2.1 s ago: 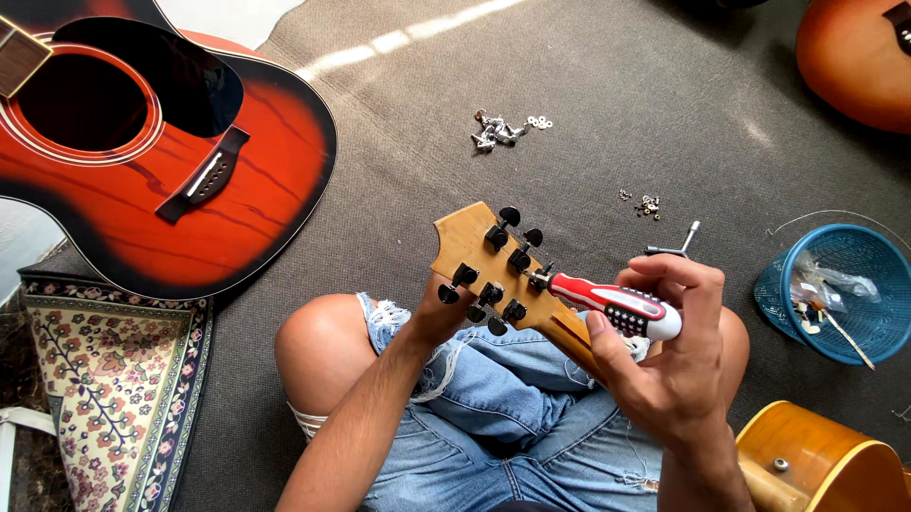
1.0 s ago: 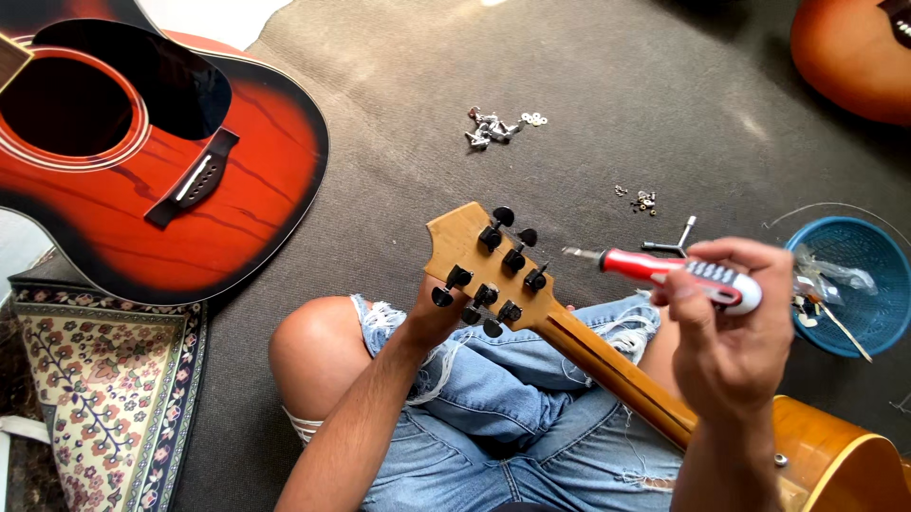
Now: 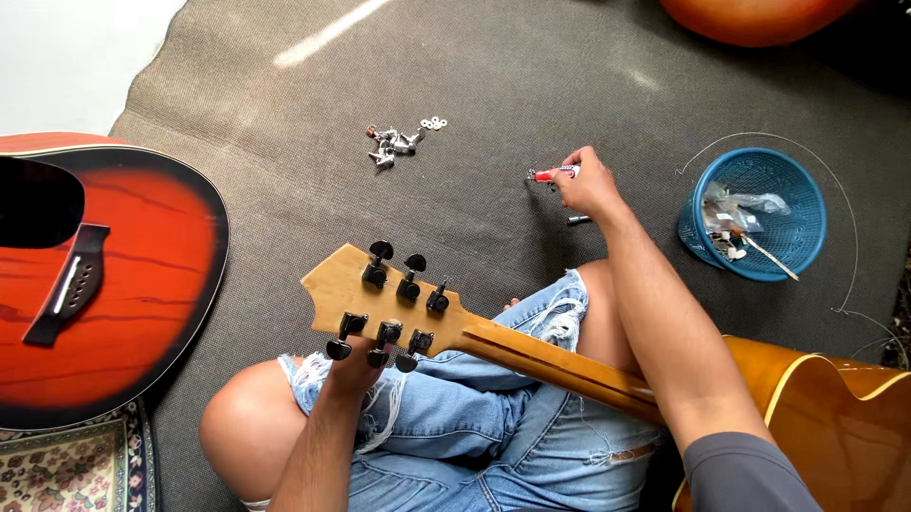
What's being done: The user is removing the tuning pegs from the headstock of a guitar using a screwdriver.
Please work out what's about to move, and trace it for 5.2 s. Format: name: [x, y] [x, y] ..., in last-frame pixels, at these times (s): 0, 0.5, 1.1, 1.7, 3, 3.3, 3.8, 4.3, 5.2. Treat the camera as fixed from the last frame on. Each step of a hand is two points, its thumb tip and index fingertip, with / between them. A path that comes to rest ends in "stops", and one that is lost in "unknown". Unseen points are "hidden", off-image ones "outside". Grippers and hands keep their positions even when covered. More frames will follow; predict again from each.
honey-colored acoustic guitar with black tuners: [475, 336] [475, 330] [477, 335] [453, 348] [452, 348] [450, 350] [455, 350] [442, 346] [458, 348]
American flag pattern screwdriver: [555, 174] [556, 178] [476, 265] [444, 303] [392, 329] [376, 338] [384, 332] [363, 364] [392, 315]
left hand: [405, 333]/[397, 342] [440, 312]/[435, 300] [388, 321]/[363, 281] [379, 313]/[365, 285] [372, 307]/[374, 290] [370, 306]/[375, 287] [369, 308]/[374, 291] stops
right hand: [551, 177]/[564, 169] [551, 179]/[564, 172] [476, 263]/[491, 238] [448, 311]/[473, 272] [382, 341]/[399, 303] [367, 355]/[372, 318] [387, 346]/[364, 300] [369, 384]/[336, 337] [378, 332]/[392, 285]

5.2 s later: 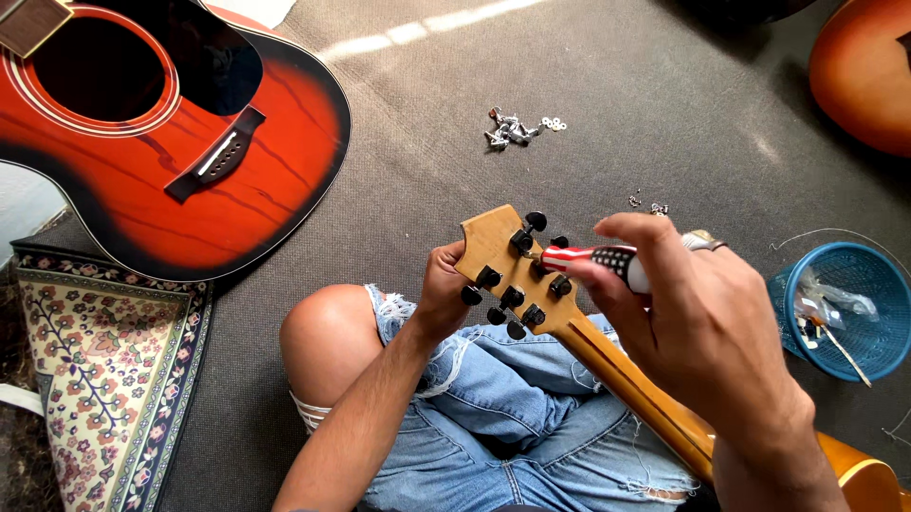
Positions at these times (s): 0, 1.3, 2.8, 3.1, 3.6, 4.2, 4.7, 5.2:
American flag pattern screwdriver: [601, 263] [598, 275] [599, 288] [605, 281] [606, 284] [614, 284] [629, 285] [595, 281]
right hand: [582, 275]/[609, 237] [590, 292]/[619, 246] [555, 318]/[624, 246] [585, 301]/[641, 246] [587, 299]/[633, 244] [599, 290]/[650, 252] [626, 290]/[660, 261] [551, 269]/[565, 265]

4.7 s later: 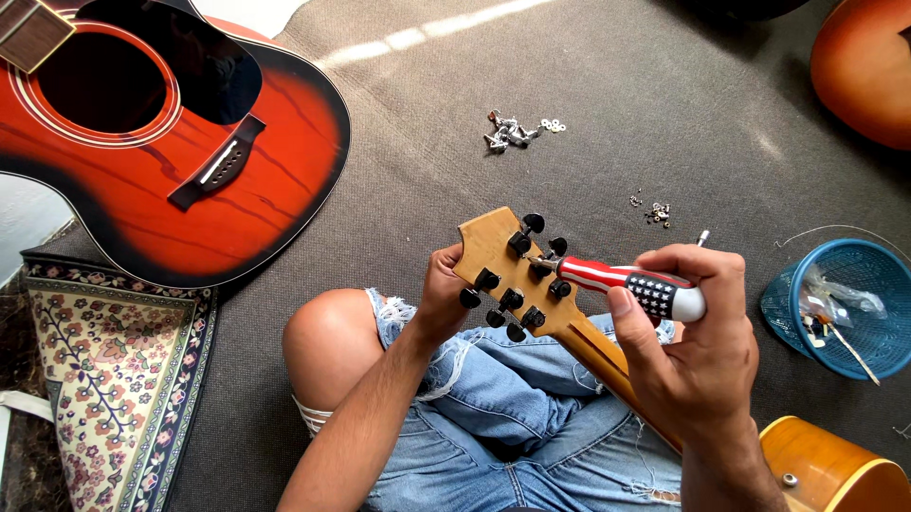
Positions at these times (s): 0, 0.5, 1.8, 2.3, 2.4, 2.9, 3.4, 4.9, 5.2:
honey-colored acoustic guitar with black tuners: [572, 330] [555, 328] [571, 330] [564, 330] [567, 329] [579, 330] [573, 330] [540, 281] [588, 339]
American flag pattern screwdriver: [623, 286] [589, 283] [667, 204] [670, 196] [676, 190] [667, 186] [600, 298] [542, 329] [553, 304]
left hand: [500, 272]/[506, 257] [504, 272]/[508, 254] [491, 283]/[458, 257] [452, 245]/[472, 240] [468, 252]/[480, 241] [493, 266]/[495, 235] [473, 280]/[487, 265] stops
right hand: [621, 292]/[655, 262] [545, 271]/[559, 267] [651, 218]/[661, 209] [654, 196]/[665, 197] [661, 189]/[673, 192] [694, 151]/[696, 141] [590, 310]/[646, 283] [536, 348]/[526, 301] [546, 318]/[543, 270]

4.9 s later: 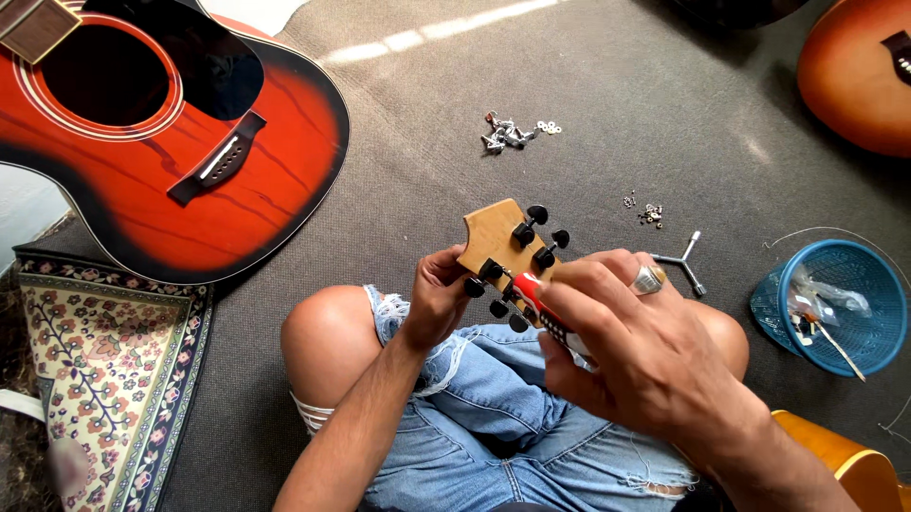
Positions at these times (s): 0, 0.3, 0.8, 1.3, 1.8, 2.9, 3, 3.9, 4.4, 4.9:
honey-colored acoustic guitar with black tuners: [541, 274] [589, 330] [584, 345] [594, 333] [595, 330] [596, 332] [594, 338] [595, 333] [578, 325] [540, 312]
American flag pattern screwdriver: [549, 313] [560, 289] [550, 304] [562, 288] [572, 288] [574, 290] [574, 298] [579, 294] [612, 279] [557, 284]
right hand: [542, 333]/[534, 285] [552, 304]/[551, 256] [537, 333]/[534, 275] [552, 301]/[562, 259] [548, 301]/[583, 255] [552, 308]/[580, 257] [557, 318]/[581, 259] [556, 314]/[596, 257] [596, 288]/[631, 255] [514, 288]/[531, 275]

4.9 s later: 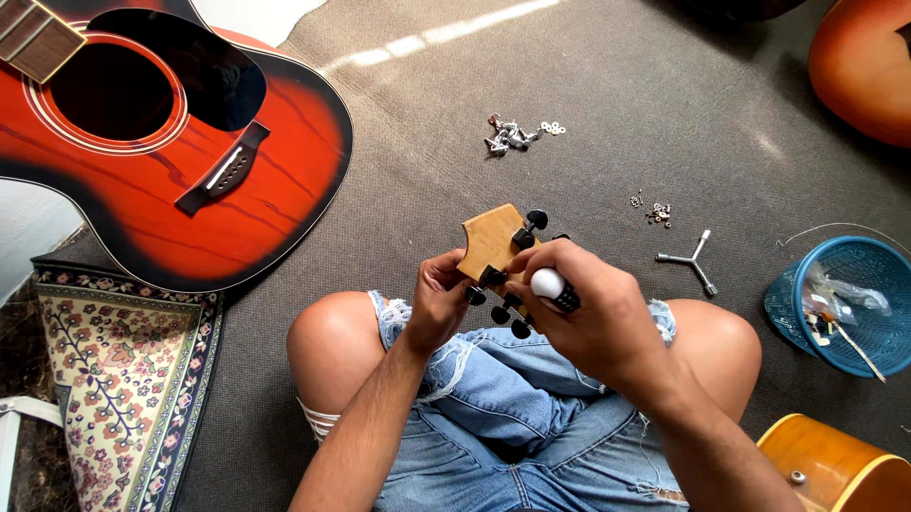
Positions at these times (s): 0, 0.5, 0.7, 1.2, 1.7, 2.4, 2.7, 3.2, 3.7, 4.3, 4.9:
honey-colored acoustic guitar with black tuners: [541, 316] [541, 317] [576, 326] [575, 327] [577, 328] [579, 325] [580, 327] [588, 330] [584, 332] [581, 333] [574, 302]
American flag pattern screwdriver: [555, 289] [567, 289] [694, 209] [683, 193] [666, 192] [669, 185] [644, 278] [703, 313] [646, 319] [628, 319] [615, 333]
left hand: [478, 279]/[488, 261] [482, 281]/[483, 270] [485, 283]/[485, 265] [484, 281]/[477, 256] [474, 279]/[455, 253] [479, 281]/[475, 249] [480, 278]/[476, 259] [505, 290]/[518, 264] [506, 295]/[509, 294] [505, 298]/[502, 301] [502, 297]/[507, 288]
right hand: [511, 293]/[528, 279] [527, 276]/[532, 281] [633, 175]/[650, 204] [658, 205]/[671, 199] [649, 198]/[664, 194] [631, 187]/[638, 184] [590, 283]/[597, 271] [673, 318]/[682, 273] [648, 330]/[661, 305] [626, 331]/[655, 312] [596, 347]/[625, 323]

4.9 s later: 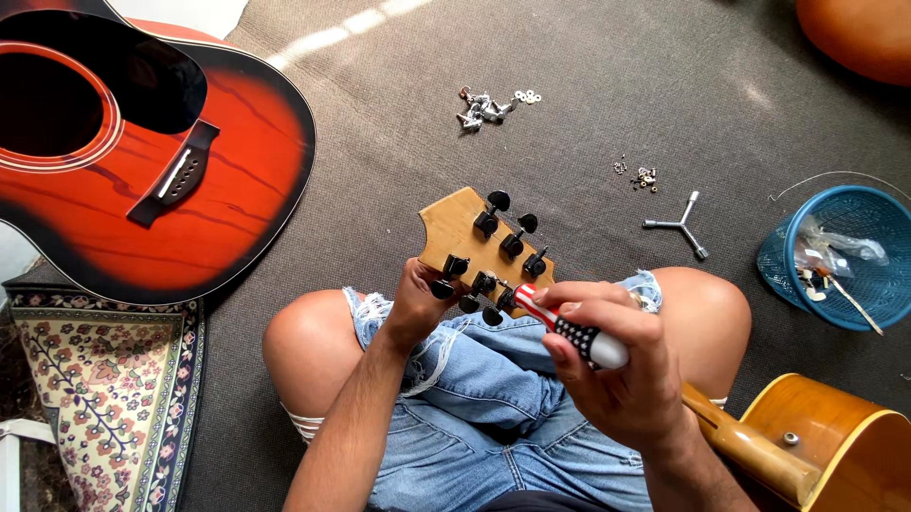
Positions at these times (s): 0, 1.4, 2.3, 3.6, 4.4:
honey-colored acoustic guitar with black tuners: [547, 284] [540, 280] [539, 272] [540, 283] [548, 313]
American flag pattern screwdriver: [569, 327] [545, 314] [539, 338] [552, 340] [553, 330]
right hand: [552, 343]/[578, 317] [532, 333]/[551, 293] [517, 378]/[539, 310] [536, 357]/[541, 325] [545, 363]/[549, 309]

